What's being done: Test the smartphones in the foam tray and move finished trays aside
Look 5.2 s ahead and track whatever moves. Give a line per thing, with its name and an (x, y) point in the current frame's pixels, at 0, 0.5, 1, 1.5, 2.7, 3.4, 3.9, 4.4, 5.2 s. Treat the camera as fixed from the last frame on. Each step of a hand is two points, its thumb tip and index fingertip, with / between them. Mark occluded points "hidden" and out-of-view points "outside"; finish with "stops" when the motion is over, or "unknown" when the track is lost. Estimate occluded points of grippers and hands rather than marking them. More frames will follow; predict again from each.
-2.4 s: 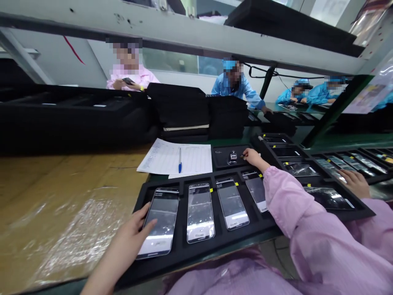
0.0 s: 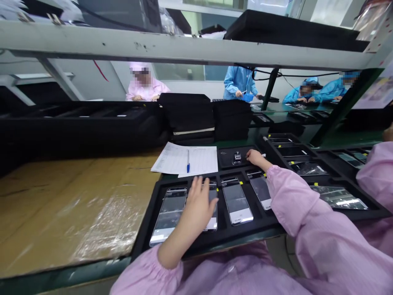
smartphone: (236, 201) (236, 201) (226, 180) (219, 178) (245, 195) (250, 202) stops
smartphone: (260, 190) (260, 190) (260, 190) (260, 190) (260, 190) (269, 185) (252, 169) (241, 170) (254, 176)
small SIM card tray: hidden hidden (249, 197) (240, 202) hidden hidden hidden hidden hidden
small SIM card tray: hidden hidden hidden hidden hidden hidden (267, 203) (259, 196) hidden
left hand: (217, 196)/(211, 182) (234, 179)/(230, 179) (229, 181)/(222, 176) (219, 178)/(212, 176) (244, 192)/(233, 174) (267, 174)/(265, 177) (252, 171)/(243, 166) (243, 173)/(232, 167) (253, 179)/(246, 173)
right hand: (242, 149)/(244, 151) (258, 179)/(258, 182) (252, 198)/(256, 194) (242, 204)/(250, 204) (243, 156)/(247, 156) (251, 145)/(252, 144) (271, 204)/(267, 201) (263, 196)/(264, 204) (260, 203)/(260, 215)

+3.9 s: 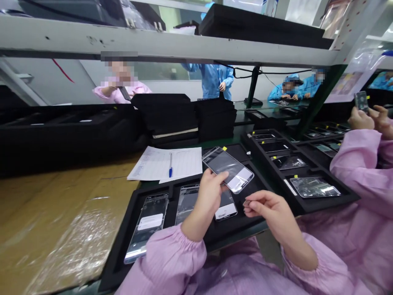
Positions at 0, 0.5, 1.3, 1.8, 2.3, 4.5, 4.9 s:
smartphone: (228, 170) (215, 172) (233, 177) (249, 188) (230, 184) (230, 184) hidden
small SIM card tray: (246, 203) (237, 198) hidden hidden hidden hidden hidden
left hand: (231, 172)/(223, 167) (219, 175)/(210, 169) (233, 179)/(227, 173) (247, 175)/(237, 162) (115, 233)/(122, 221) (107, 220)/(107, 205) (100, 183)/(89, 179)
right hand: (248, 204)/(247, 201) (239, 197)/(243, 204) (239, 204)/(241, 216) (241, 218)/(245, 229) (239, 199)/(239, 201) (181, 206)/(166, 205) (124, 136)/(133, 144)

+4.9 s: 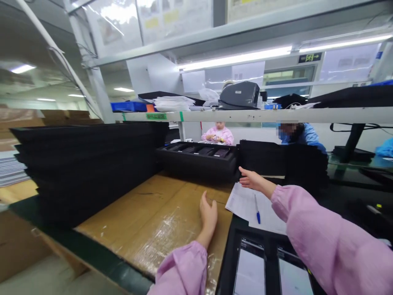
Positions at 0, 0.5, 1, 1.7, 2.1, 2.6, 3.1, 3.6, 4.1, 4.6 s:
black foam tray of phones: (198, 153) (198, 153) (196, 154) (193, 153) (190, 153) (176, 194) (158, 227) (157, 230) stops
left hand: (214, 197)/(208, 192) (214, 192)/(211, 190) (208, 184)/(210, 184) (211, 182)/(213, 182) (201, 179)/(207, 179) unknown
right hand: (240, 168)/(239, 175) (234, 151)/(225, 163) (227, 151)/(226, 160) unknown

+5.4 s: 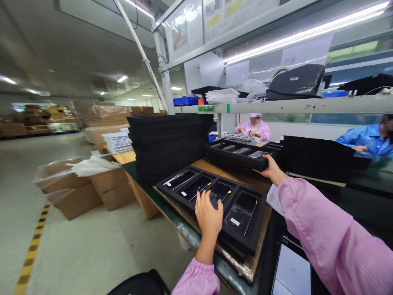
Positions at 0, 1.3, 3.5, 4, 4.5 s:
black foam tray of phones: (241, 154) (204, 187) (227, 210) stops
black foam tray of phones: hidden (243, 159) (199, 178) (198, 178) (201, 180)
left hand: (216, 201)/(209, 192) (173, 184)/(161, 187) (189, 181)/(164, 182) (186, 183)/(162, 184) (187, 183)/(161, 185)
right hand: (262, 155)/(258, 157) (267, 182)/(268, 188) (267, 161)/(264, 163) (269, 145)/(265, 149) (264, 164)/(263, 165)

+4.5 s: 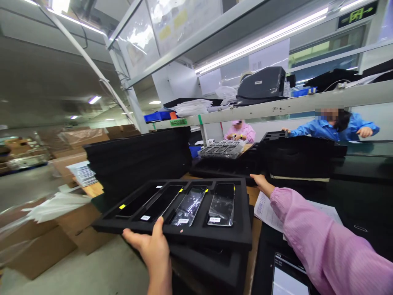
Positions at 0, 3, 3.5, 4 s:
black foam tray of phones: (206, 264) hidden (158, 286) (170, 248)
black foam tray of phones: (206, 252) hidden (147, 281) (163, 242)
black foam tray of phones: (178, 207) hidden (145, 238) (157, 208)

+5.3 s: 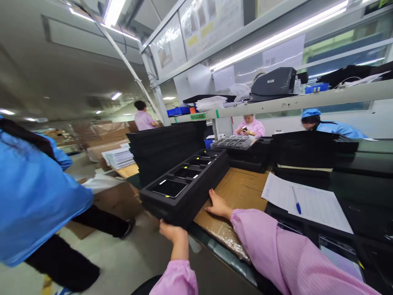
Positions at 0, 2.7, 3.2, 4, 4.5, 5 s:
black foam tray of phones: (196, 195) (205, 190) (205, 190) hidden hidden hidden
black foam tray of phones: (194, 188) (202, 183) (202, 183) hidden hidden hidden
black foam tray of phones: (185, 173) (195, 170) stops
left hand: (161, 214)/(163, 214) (274, 248)/(260, 230) (282, 246)/(267, 226) (289, 236)/(267, 219) (295, 239)/(276, 225) (293, 244)/(282, 229)

